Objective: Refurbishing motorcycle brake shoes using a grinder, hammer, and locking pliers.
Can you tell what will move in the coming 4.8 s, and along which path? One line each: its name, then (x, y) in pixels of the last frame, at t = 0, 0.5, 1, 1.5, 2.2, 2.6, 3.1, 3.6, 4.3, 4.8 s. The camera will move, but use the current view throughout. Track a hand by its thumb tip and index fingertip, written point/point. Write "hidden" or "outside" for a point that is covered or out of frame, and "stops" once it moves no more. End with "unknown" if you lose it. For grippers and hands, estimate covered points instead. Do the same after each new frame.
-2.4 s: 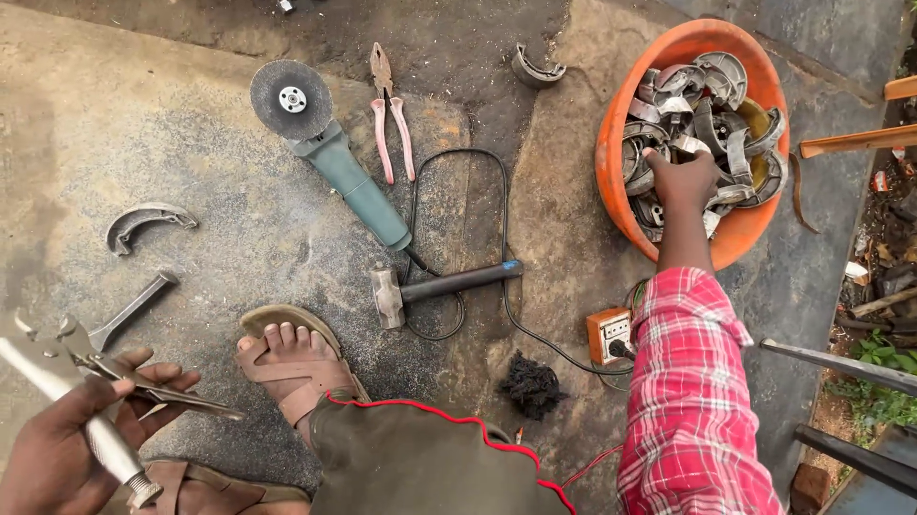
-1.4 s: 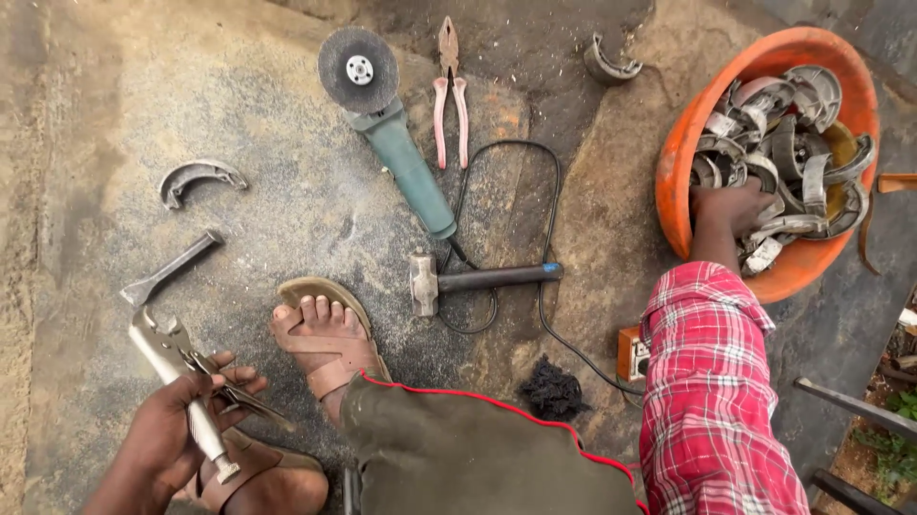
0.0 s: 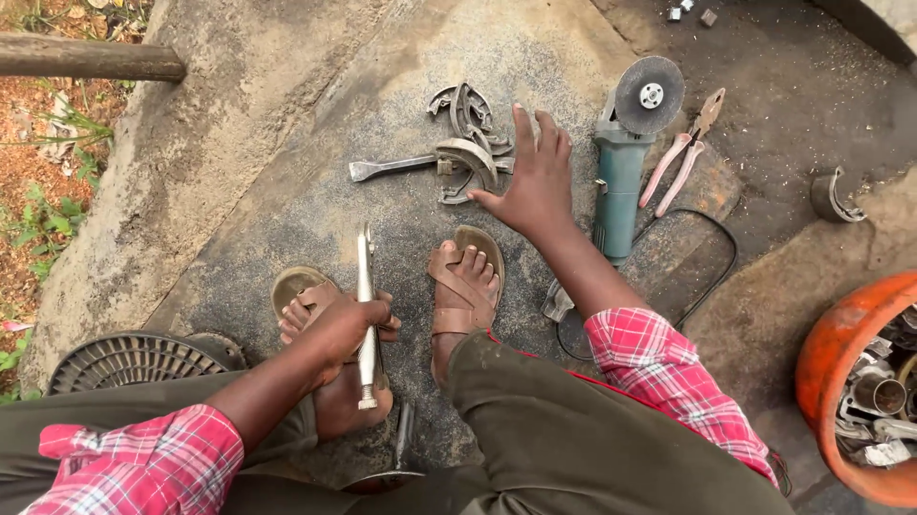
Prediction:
silver locking pliers: (367, 308) (372, 314) (531, 258) (606, 253) (599, 200) (523, 204) (521, 207) (523, 197) (520, 211) (538, 211)
curved brake shoe with green mark: hidden hidden (562, 126) (580, 119) (533, 98) (518, 120) (516, 130) (516, 127) (507, 131) (529, 130)
curved metal brake shoe: (449, 97) (511, 52) (522, 44) stops
curved metal brake shoe: (470, 122) (558, 68) (589, 76) stops
curved metal brake shoe: (470, 156) (533, 95) (569, 143) stops
curved metal brake shoe: (458, 189) (509, 198) (560, 207) stops
left hand: (387, 311)/(392, 303) (393, 316)/(395, 306) (531, 270)/(538, 250) (563, 112)/(556, 116) (486, 142)/(492, 143) (479, 163)/(480, 156) (488, 169)/(489, 164) (492, 163)/(490, 159) (483, 169)/(482, 163) (534, 270)/(484, 208)
right hand: (473, 196)/(509, 111) (511, 146)/(518, 89) (530, 299)/(499, 282) (625, 256)/(574, 244) (580, 265)/(565, 183) (516, 267)/(500, 222) (505, 258)/(500, 234) (503, 249)/(499, 229) (500, 256)/(501, 231) (499, 242)/(499, 228)

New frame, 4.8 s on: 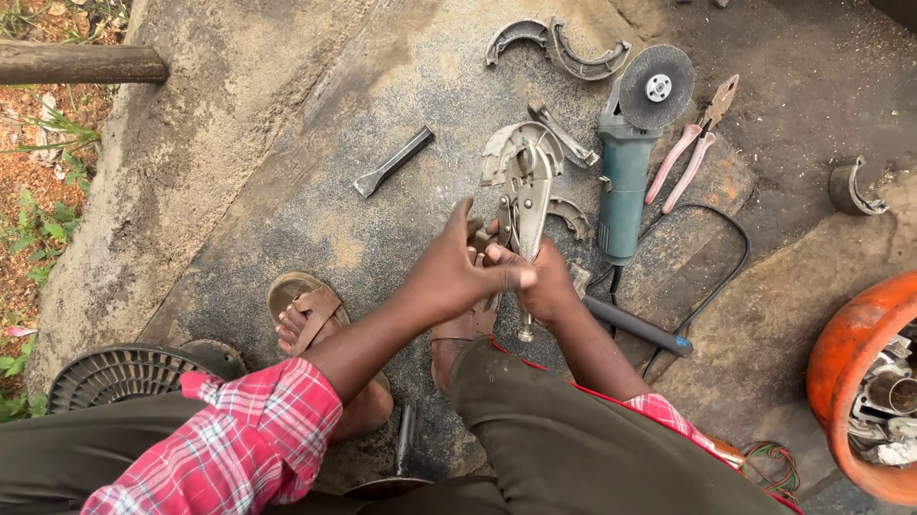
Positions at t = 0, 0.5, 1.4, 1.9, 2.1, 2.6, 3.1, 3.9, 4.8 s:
silver locking pliers: (527, 222) (530, 210) (505, 247) (424, 228) (440, 217) (446, 195) (431, 217) stops
teal angle grinder: (628, 157) (628, 157) (628, 157) (628, 157) (628, 157) (628, 157) (633, 156) (615, 225) (650, 244)
curved brake shoe with green mark: (516, 137) (535, 119) (491, 140) (396, 148) (441, 140) (475, 143) (476, 153) stops
left hand: (525, 284)/(473, 217) (518, 306)/(477, 277) (467, 278)/(476, 265) (457, 237)/(436, 231) (460, 239)/(434, 222) (435, 225)/(426, 195) (535, 294)/(520, 230) (616, 337)/(604, 301) (597, 349)/(588, 295)
right hand: (489, 253)/(489, 237) (481, 224)/(482, 215) (526, 230)/(495, 262) (417, 302)/(425, 286) (421, 290)/(424, 281) (612, 230)/(657, 199) (605, 215)/(617, 203) (651, 234)/(600, 215) (713, 259)/(636, 221)

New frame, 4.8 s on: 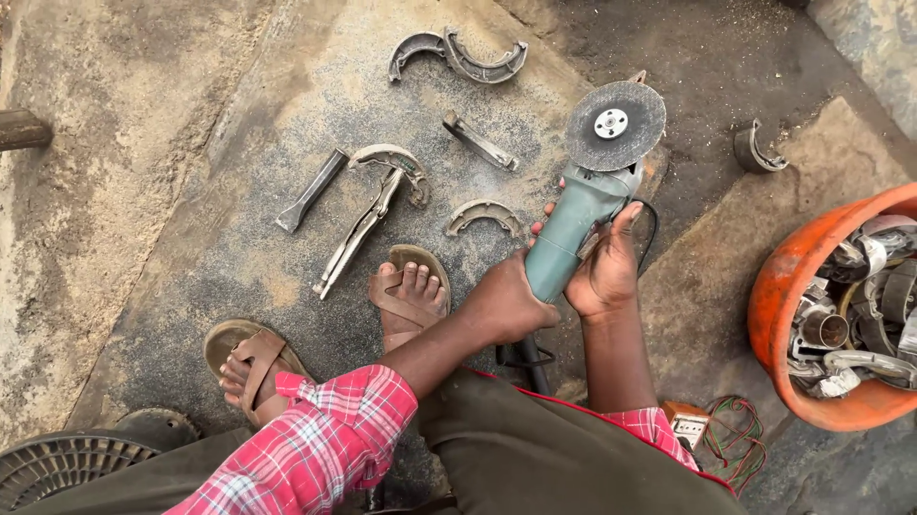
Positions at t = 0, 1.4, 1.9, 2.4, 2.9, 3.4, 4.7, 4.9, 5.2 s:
teal angle grinder: (585, 203) hidden hidden hidden (607, 203) (620, 207) (577, 200) (547, 194) (520, 160)
black power plug: hidden (660, 397) (663, 395) (727, 433) (727, 433) (727, 433) (727, 433) (727, 433) (698, 393)
right hand: (643, 207)/(567, 184) (637, 386)/(640, 383) (631, 385)/(640, 390) (704, 379)/(721, 367) (661, 209)/(585, 175) (676, 225)/(592, 189) (610, 222)/(576, 189) (678, 308)/(696, 277) (691, 409)/(711, 399)

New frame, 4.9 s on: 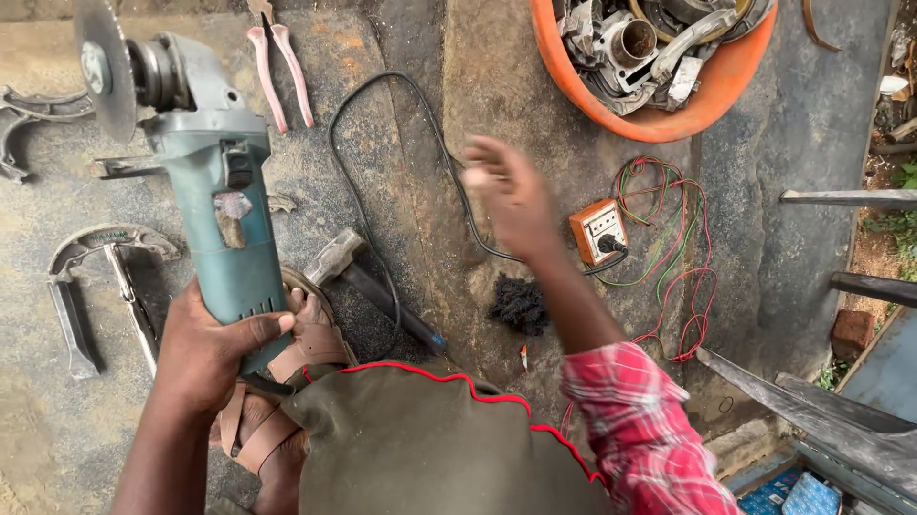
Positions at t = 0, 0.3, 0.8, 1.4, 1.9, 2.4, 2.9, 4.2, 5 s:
teal angle grinder: (218, 200) (154, 194) (141, 223) (128, 232) (135, 227) (139, 216) (224, 173) (384, 124) (367, 123)
black power plug: (609, 243) (609, 223) (622, 221) (608, 209) (602, 207) (601, 217) (586, 261) stops
left hand: (286, 315)/(262, 275) (247, 311)/(234, 283) (235, 329)/(225, 304) (222, 334)/(210, 309) (221, 336)/(210, 312) (225, 325)/(209, 297) (312, 301)/(277, 259) (394, 305)/(343, 231) (300, 355)/(289, 309)
right hand: (478, 187)/(474, 143) (617, 239)/(627, 217) (612, 219)/(629, 218) (608, 218)/(606, 203) (606, 214)/(603, 205) (609, 209)/(607, 206) (272, 150)/(224, 155) (367, 165)/(371, 159) (355, 165)/(408, 158)

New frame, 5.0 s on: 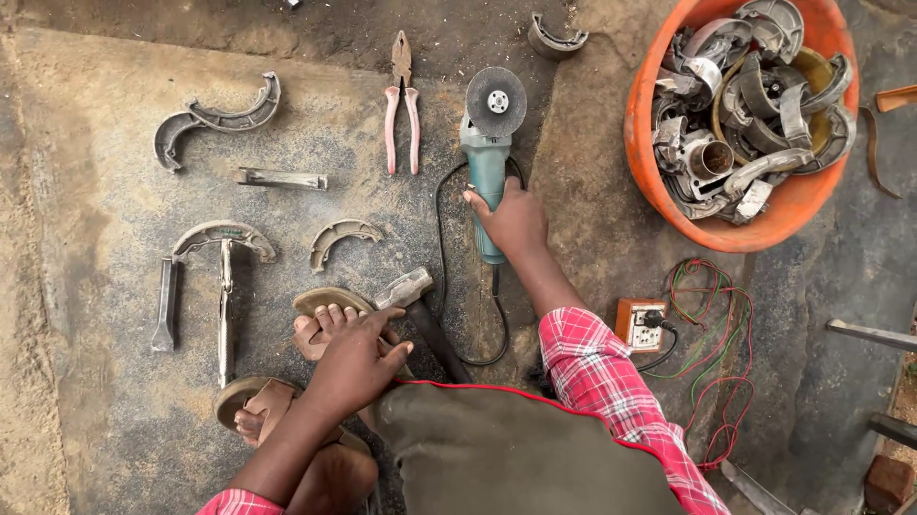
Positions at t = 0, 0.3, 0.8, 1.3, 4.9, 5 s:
teal angle grinder: (489, 164) (601, 200) stops
black power plug: (652, 319) (652, 319) (652, 319) (708, 287) hidden hidden
orange and white socket box: (640, 325) (640, 325) (640, 325) (692, 293) (764, 368) (764, 368)
left hand: (405, 349)/(400, 308) (386, 365)/(378, 321) (341, 394)/(333, 351) (333, 350)/(322, 321) outside/(299, 443) outside/(277, 413)
right hand: (468, 197)/(510, 198) (511, 297)/(535, 275) (667, 329)/(676, 317) (661, 278)/(679, 274) unknown

